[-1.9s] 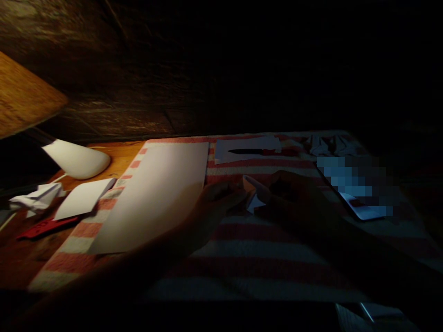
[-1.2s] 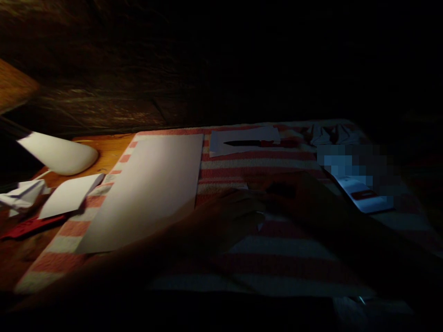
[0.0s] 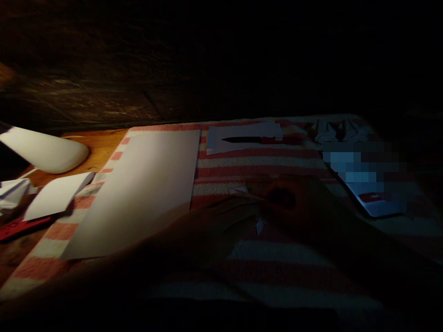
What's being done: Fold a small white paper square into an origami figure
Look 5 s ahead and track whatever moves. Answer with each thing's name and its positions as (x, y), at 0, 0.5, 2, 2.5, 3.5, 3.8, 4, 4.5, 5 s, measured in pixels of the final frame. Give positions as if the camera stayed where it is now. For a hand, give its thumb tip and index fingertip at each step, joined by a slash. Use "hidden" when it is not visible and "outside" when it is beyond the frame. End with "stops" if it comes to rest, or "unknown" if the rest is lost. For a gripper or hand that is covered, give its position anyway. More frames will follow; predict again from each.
white folded paper origami figure: (251, 206) (247, 208) (246, 211) (245, 209) (244, 208) (246, 208) (248, 212) (255, 208) (258, 215)
left hand: (245, 226)/(264, 218) (248, 222)/(251, 201) (247, 221)/(247, 198) (238, 225)/(248, 204) (230, 230)/(251, 218) (229, 229)/(251, 217) (233, 229)/(254, 220) (233, 227)/(254, 221) (229, 233)/(258, 209)
right hand: (263, 204)/(265, 203) (262, 205)/(253, 196) (268, 205)/(249, 206) (266, 209)/(250, 211) (266, 207)/(246, 208) (265, 207)/(245, 204) (266, 207)/(248, 208) (266, 204)/(264, 208) (270, 207)/(253, 204)

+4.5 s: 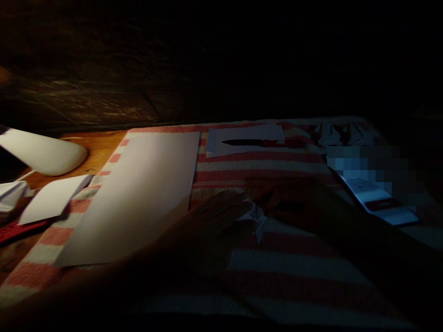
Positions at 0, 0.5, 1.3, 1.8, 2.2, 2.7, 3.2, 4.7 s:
white folded paper origami figure: (255, 215) (258, 222) (255, 227) (248, 220) (247, 218) (248, 202) (252, 234) (252, 222)
left hand: (232, 235)/(254, 228) (228, 240)/(259, 216) (237, 233)/(256, 228) (228, 242)/(254, 225) (227, 243)/(249, 222) (225, 216)/(244, 211) (228, 236)/(258, 240) (225, 244)/(249, 240)
right hand: (267, 211)/(265, 215) (271, 214)/(254, 211) (273, 221)/(250, 214) (268, 229)/(249, 213) (267, 227)/(248, 214) (240, 225)/(243, 215) (293, 253)/(268, 244) (279, 219)/(268, 225)

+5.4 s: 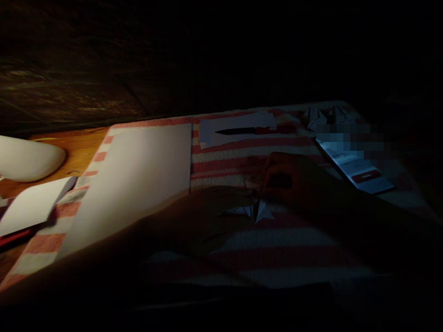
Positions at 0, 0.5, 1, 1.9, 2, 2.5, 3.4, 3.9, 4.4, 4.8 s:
right hand: (259, 191)/(265, 191) (257, 191)/(263, 189) (255, 188)/(263, 190) (252, 187)/(261, 189) (253, 187)/(261, 189) (254, 185)/(266, 185) (262, 183)/(264, 179) (257, 203)/(255, 174) (257, 193)/(254, 160) (261, 185)/(256, 161)

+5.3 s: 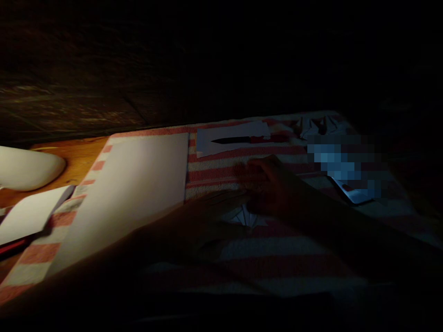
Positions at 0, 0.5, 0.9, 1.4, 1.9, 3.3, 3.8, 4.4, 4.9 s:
white folded paper origami figure: (245, 214) (247, 211) (242, 205) (244, 212) (245, 212) (243, 162) (240, 166) (244, 174) (231, 180)
left hand: (224, 236)/(249, 234) (224, 236)/(247, 235) (230, 238)/(244, 236) (227, 240)/(246, 235) (225, 240)/(248, 234) (239, 168)/(237, 166) (238, 169)/(231, 177) (237, 171)/(224, 180) (224, 150)/(222, 158)
right hand: (250, 209)/(246, 167) (255, 198)/(248, 167) (242, 226)/(231, 175) (238, 205)/(239, 164) (233, 193)/(237, 162) (243, 171)/(242, 167) (244, 170)/(247, 168) (250, 164)/(258, 166) (240, 189)/(248, 186)

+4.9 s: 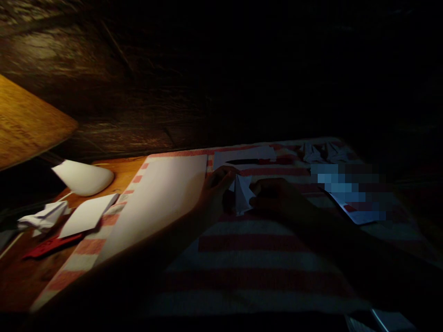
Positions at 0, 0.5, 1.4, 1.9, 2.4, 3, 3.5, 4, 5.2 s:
white folded paper origami figure: (242, 195) (253, 178) (251, 183) (251, 182) (249, 184) (253, 193) (252, 191) (255, 192) (262, 187)
left hand: (237, 171)/(235, 177) (249, 194)/(245, 188) (240, 185)/(242, 183) (241, 186)/(241, 187) (237, 184)/(236, 190) (249, 195)/(258, 186) (258, 205)/(257, 185) (260, 208)/(257, 188) (250, 210)/(264, 188)
right hand: (249, 203)/(255, 201) (253, 190)/(257, 191) (256, 187)/(264, 189) (259, 190)/(271, 163) (262, 190)/(251, 174) (263, 188)/(262, 187) (263, 192)/(263, 190) (263, 197)/(264, 199) (267, 191)/(266, 197)

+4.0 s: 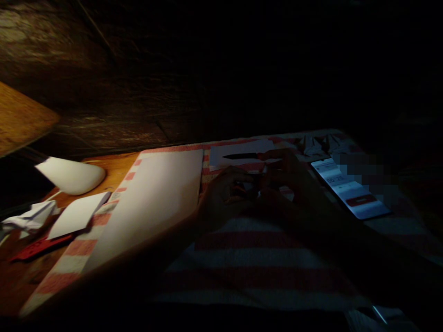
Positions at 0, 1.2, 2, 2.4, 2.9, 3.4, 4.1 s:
white folded paper origami figure: (253, 187) (261, 182) (264, 190) (260, 189) stops
left hand: (259, 204)/(255, 183) (248, 206)/(262, 183) (251, 201)/(258, 190) (252, 194)/(256, 189) (252, 195)/(259, 188) (250, 193)/(258, 189) (254, 197)/(262, 191)

